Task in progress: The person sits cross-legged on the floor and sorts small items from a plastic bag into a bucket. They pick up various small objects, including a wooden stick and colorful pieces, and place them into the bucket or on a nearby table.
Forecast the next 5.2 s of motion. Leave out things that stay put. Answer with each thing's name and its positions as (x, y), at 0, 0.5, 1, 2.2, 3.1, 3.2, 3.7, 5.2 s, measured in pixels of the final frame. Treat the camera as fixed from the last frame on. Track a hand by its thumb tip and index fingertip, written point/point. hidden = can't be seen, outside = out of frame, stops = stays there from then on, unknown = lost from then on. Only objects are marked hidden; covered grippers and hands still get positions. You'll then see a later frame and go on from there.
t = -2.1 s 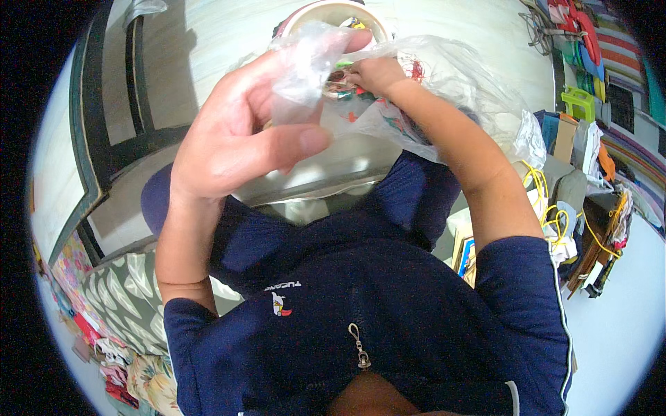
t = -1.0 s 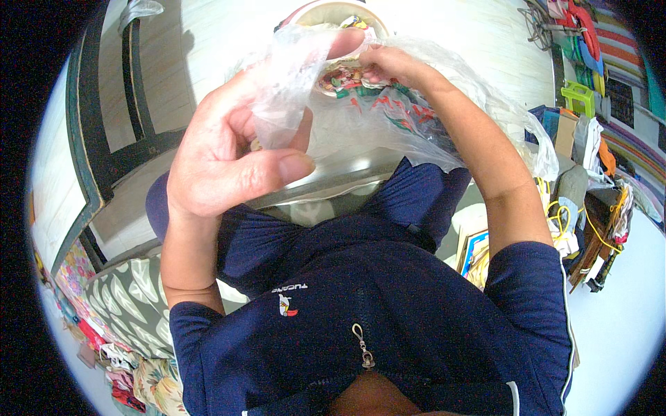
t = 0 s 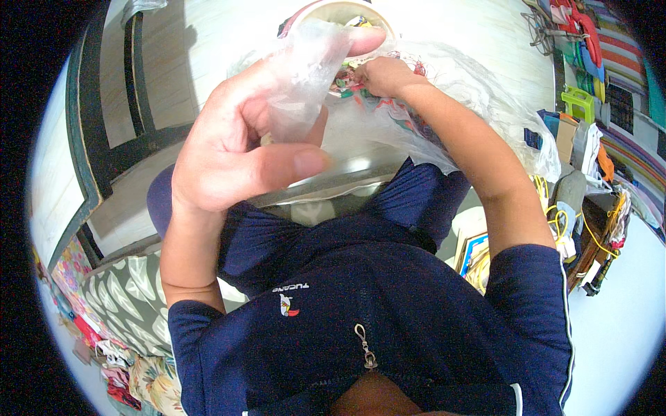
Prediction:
clear plastic bag with red and green print: (383, 112) (377, 101) (385, 108) (387, 106) (384, 104) (383, 105) (400, 125) (387, 111)
bunch of peanut-shaped trinkets with pink string: hidden hidden hidden hidden (338, 81) (339, 81) (345, 112) hidden
left hand: (325, 153)/(333, 51) (309, 151)/(340, 46) (316, 153)/(345, 42) (306, 157)/(343, 50) (296, 130)/(329, 32) (297, 132)/(326, 34) (307, 135)/(340, 40) (290, 134)/(333, 36)
right hand: (368, 84)/(361, 80) (360, 73)/(361, 70) (364, 84)/(370, 73) (340, 87)/(335, 86) (342, 83)/(345, 81) (348, 84)/(349, 85) (323, 112)/(323, 118) (347, 78)/(346, 76)

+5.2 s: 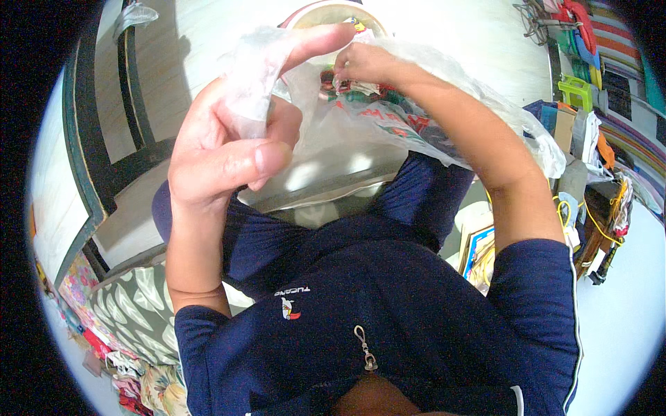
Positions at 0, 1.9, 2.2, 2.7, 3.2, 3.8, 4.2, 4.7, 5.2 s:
clear plastic bag with red and green print: (380, 116) (403, 154) (427, 161) (374, 115) (392, 118) (377, 128) (334, 143) (343, 149) (318, 139)
bunch of peanut-shaped trinkets with pink string: hidden (390, 117) (398, 137) (410, 104) (141, 116) (49, 168) stops
tan wooden stick: hidden hidden hidden hidden hidden hidden hidden (241, 132) (225, 128)
left hand: (285, 147)/(322, 44) (329, 125)/(326, 78) (334, 116)/(337, 96) (320, 92)/(326, 85) (368, 79)/(363, 88) (328, 88)/(333, 103) (243, 120)/(281, 69) (268, 142)/(297, 69) (243, 141)/(285, 72)
right hand: (342, 80)/(341, 78) (371, 37)/(332, 91) (370, 37)/(346, 110) (390, 53)/(363, 97) unknown

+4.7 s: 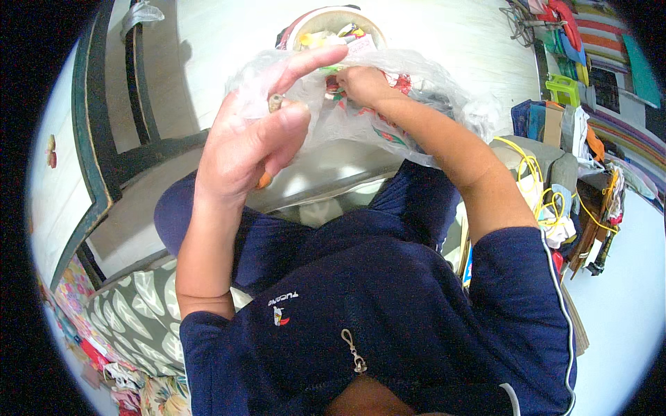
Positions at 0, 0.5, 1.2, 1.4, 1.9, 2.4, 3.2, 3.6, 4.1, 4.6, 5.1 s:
clear plastic bag with red and green print: (369, 120) (347, 111) (373, 112) (370, 112) (361, 111) (361, 108) (336, 103) (334, 95) (329, 95) (342, 95) (339, 100)
tan wooden stick: (276, 102) (260, 98) (269, 105) (271, 106) (276, 106) (276, 103) (241, 115) (242, 108) (237, 105) (224, 95) (227, 95)
left hand: (314, 100)/(323, 56) (280, 107)/(316, 56) (298, 112)/(323, 57) (297, 114)/(325, 59) (300, 117)/(330, 60) (300, 117)/(332, 63) (263, 118)/(294, 56) (267, 99)/(298, 52) (258, 100)/(290, 49) (241, 95)/(287, 43) (242, 90)/(289, 44)
right hand: (342, 86)/(340, 83) (342, 87)/(351, 80) (363, 81)/(359, 77) (367, 86)/(361, 80) (358, 67)/(350, 75) (370, 89)/(362, 80) (349, 74)/(348, 68) (337, 77)/(337, 79) (321, 84)/(328, 78) (338, 75)/(340, 79) (342, 82)/(343, 89)

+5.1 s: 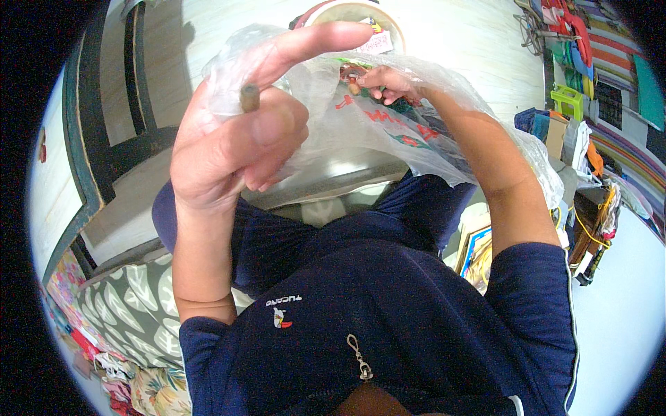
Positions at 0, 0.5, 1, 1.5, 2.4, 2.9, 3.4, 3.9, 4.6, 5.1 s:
clear plastic bag with red and green print: (387, 123) (382, 120) (381, 112) (396, 116) (408, 125) (402, 128) (418, 106) (405, 121) (393, 125) (408, 126)
white stick: hidden hidden hidden (366, 71) (362, 58) (360, 67) (366, 72) (368, 75) (371, 71) (384, 68)
tan wooden stick: (250, 99) (273, 101) (273, 96) (271, 78) hidden hidden hidden hidden hidden hidden
left hand: (282, 105)/(324, 41) (294, 120)/(329, 48) (293, 118)/(334, 49) (293, 100)/(344, 33) (346, 87)/(353, 41) (348, 78)/(335, 81) (343, 85)/(331, 76) (350, 89)/(341, 83) (344, 60)/(345, 81) (351, 71)/(348, 95)
right hand: (358, 80)/(357, 87) (361, 73)/(358, 66) (355, 77)/(356, 72) (357, 51)/(353, 65) (366, 31)/(359, 40) (386, 36)/(368, 51) (407, 68)/(404, 76) (434, 62)/(408, 97) (418, 48)/(401, 93) (435, 21)/(413, 88)

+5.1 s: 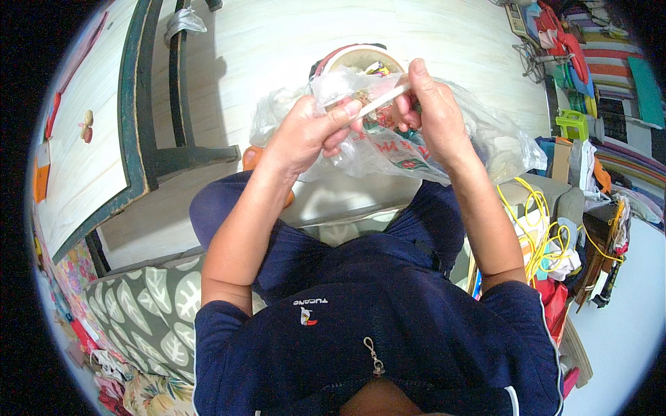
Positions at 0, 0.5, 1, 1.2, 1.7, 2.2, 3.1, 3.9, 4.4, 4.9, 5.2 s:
clear plastic bag with red and green print: (401, 144) (389, 150) (379, 153) (396, 139) (403, 134) (394, 133) (375, 139) (376, 145) (377, 137) (369, 136) (385, 146)
white stick: (380, 101) (384, 96) (375, 115) (387, 98) (375, 92) (366, 94) (106, 126) (102, 135) stops
small green piece: hidden hidden hidden hidden hidden hidden hidden hidden (122, 89) (95, 126) (95, 126)
left hand: (357, 104)/(356, 122) (367, 109)/(374, 117) (372, 117)/(378, 114) (361, 109)/(369, 105) (346, 99)/(359, 87) (336, 88)/(346, 80) (342, 96)/(348, 105) (344, 89)/(349, 99) (343, 87)/(344, 103) (333, 87)/(335, 102) (278, 75)/(324, 80)
right hand: (411, 62)/(404, 116) (368, 116)/(378, 112) (369, 126)/(387, 121) (388, 105)/(387, 102) (411, 90)/(392, 85) (407, 88)/(385, 99) (115, 104)/(120, 97) (107, 91)/(116, 82) (122, 76)/(114, 81) (89, 99)/(91, 88) (214, 22)/(216, 27)

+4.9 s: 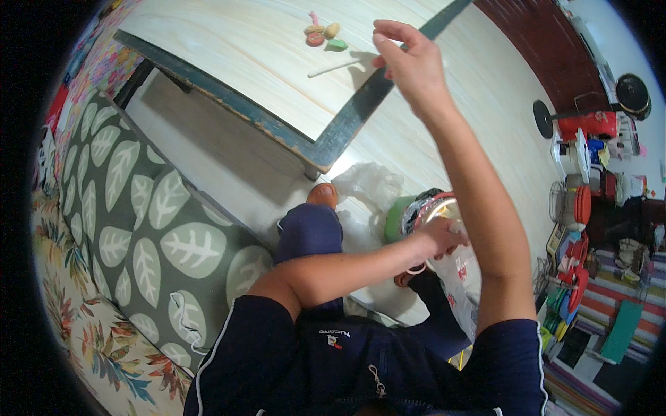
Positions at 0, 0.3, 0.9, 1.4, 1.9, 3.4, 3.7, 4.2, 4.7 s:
clear plastic bag with red and green print: (460, 281) (473, 297) (464, 306) (461, 286) (462, 286) (482, 291) (484, 291) (481, 286) (487, 288)
tan wooden stick: hidden hidden hidden (355, 52) hidden (442, 137) stops
left hand: (467, 239)/(458, 246) (462, 211)/(474, 236) (467, 226)/(472, 243) (461, 224)/(463, 235) (450, 221)/(463, 221) (494, 247)/(488, 238) (498, 249)/(493, 239) (491, 234)/(489, 235) (508, 249)/(492, 237)
right hand: (376, 36)/(376, 27) (497, 168)/(485, 159) (464, 238)/(465, 241) (384, 51)/(380, 50) (484, 125)/(471, 122) (453, 248)/(449, 246) (448, 241)/(440, 239) (445, 243)/(441, 247) (428, 247)/(429, 240)

